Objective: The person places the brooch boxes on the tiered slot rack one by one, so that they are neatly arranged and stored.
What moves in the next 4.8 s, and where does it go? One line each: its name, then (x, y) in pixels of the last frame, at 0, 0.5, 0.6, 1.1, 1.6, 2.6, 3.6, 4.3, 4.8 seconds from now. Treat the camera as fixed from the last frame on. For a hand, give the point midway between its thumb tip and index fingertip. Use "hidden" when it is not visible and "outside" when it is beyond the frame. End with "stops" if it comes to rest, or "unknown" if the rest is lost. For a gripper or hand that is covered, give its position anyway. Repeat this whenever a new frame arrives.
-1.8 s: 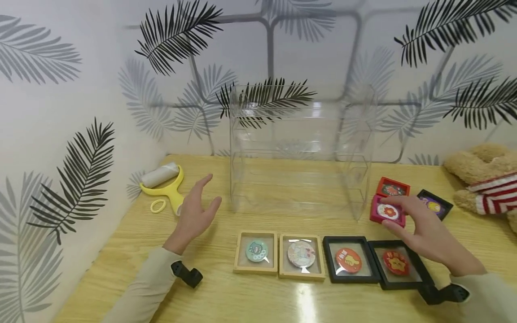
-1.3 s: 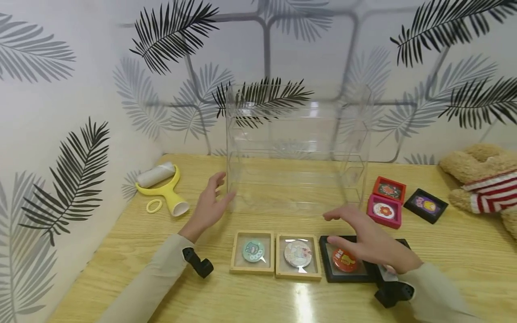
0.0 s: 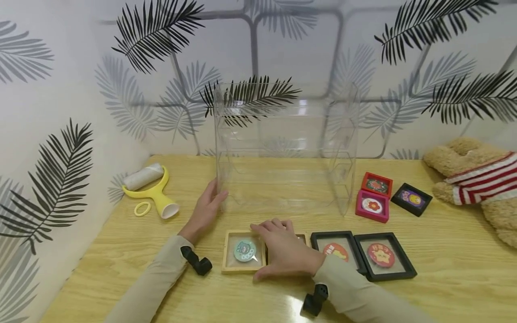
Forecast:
yellow box with teal brooch: (245, 251) (243, 240) (244, 236) (257, 222) (259, 163) (259, 76) (255, 91) stops
right hand: (252, 243) (251, 232) (252, 229) (264, 205) (269, 146) (270, 67) (277, 91) (287, 162) (292, 204)

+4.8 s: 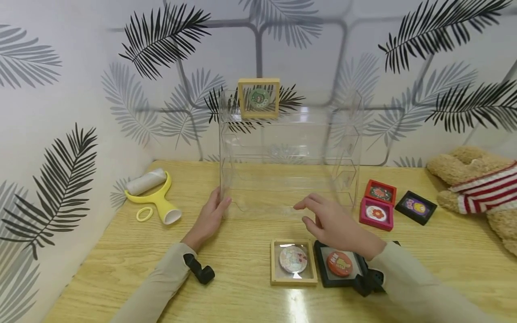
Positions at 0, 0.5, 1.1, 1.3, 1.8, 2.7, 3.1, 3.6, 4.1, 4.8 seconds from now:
yellow box with white brooch: (293, 262) (293, 262) (294, 262) (291, 261) (285, 253) (297, 196) (312, 146) (315, 82) (324, 76) (318, 99)
right hand: (296, 211) (298, 246) (299, 254) (297, 253) (289, 244) (310, 185) (327, 143) (329, 83) (335, 72) (329, 89)

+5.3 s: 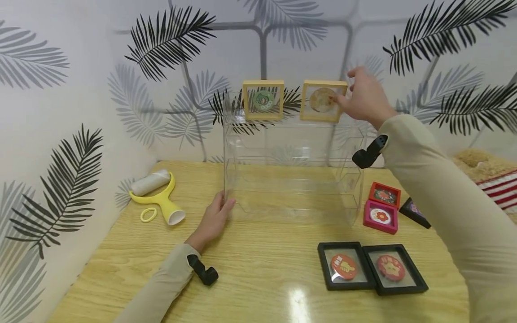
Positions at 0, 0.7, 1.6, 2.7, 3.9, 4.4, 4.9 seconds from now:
black box with orange thumbs-up brooch: (346, 266) (346, 266) (346, 266) (344, 266) (338, 253) (334, 228) (315, 201)
right hand: (337, 90) (346, 116) (334, 203) (348, 252) (338, 245) (340, 219) (328, 194)

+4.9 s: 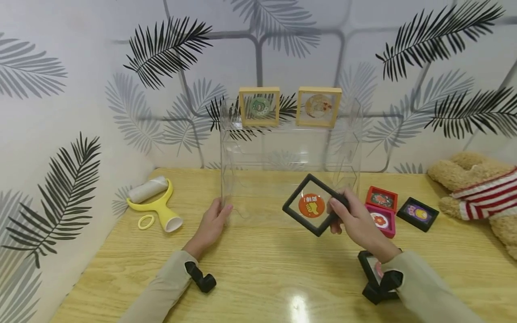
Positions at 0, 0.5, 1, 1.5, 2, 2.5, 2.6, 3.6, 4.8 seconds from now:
black box with orange thumbs-up brooch: (313, 205) (293, 157) (278, 131) (269, 134) (266, 143) stops
right hand: (325, 199) (309, 158) (290, 128) (278, 125) (275, 133) (283, 133) (286, 136) (339, 185) (383, 249)

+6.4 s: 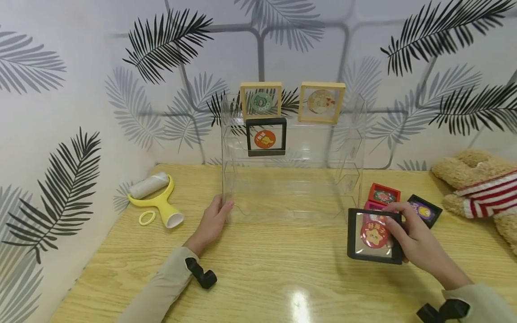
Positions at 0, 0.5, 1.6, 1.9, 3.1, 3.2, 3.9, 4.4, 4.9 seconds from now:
black box with red star brooch: (375, 235) (353, 192) (328, 124) (319, 127) (318, 138) stops
right hand: (374, 211) (361, 174) (336, 115) (325, 120) (371, 132) (377, 137) (381, 172) (379, 189) (381, 195)

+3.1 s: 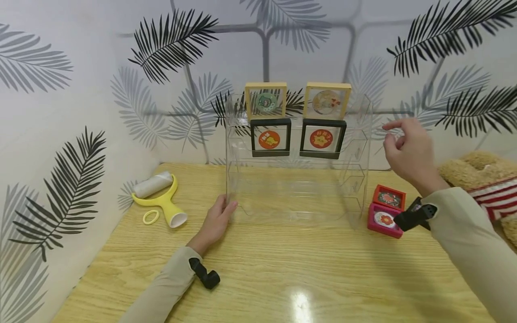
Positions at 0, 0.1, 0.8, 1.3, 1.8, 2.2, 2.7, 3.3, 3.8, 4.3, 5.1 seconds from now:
small red brooch box: (389, 198) (389, 198) (389, 198) (389, 198) (389, 198) (389, 198) (390, 195) (393, 182) (394, 191) (357, 181) (273, 165)
right hand: (377, 134) (383, 139) (386, 174) (384, 191) (386, 197) (388, 199) (386, 195) (389, 181) (399, 182) (365, 171) (280, 162)

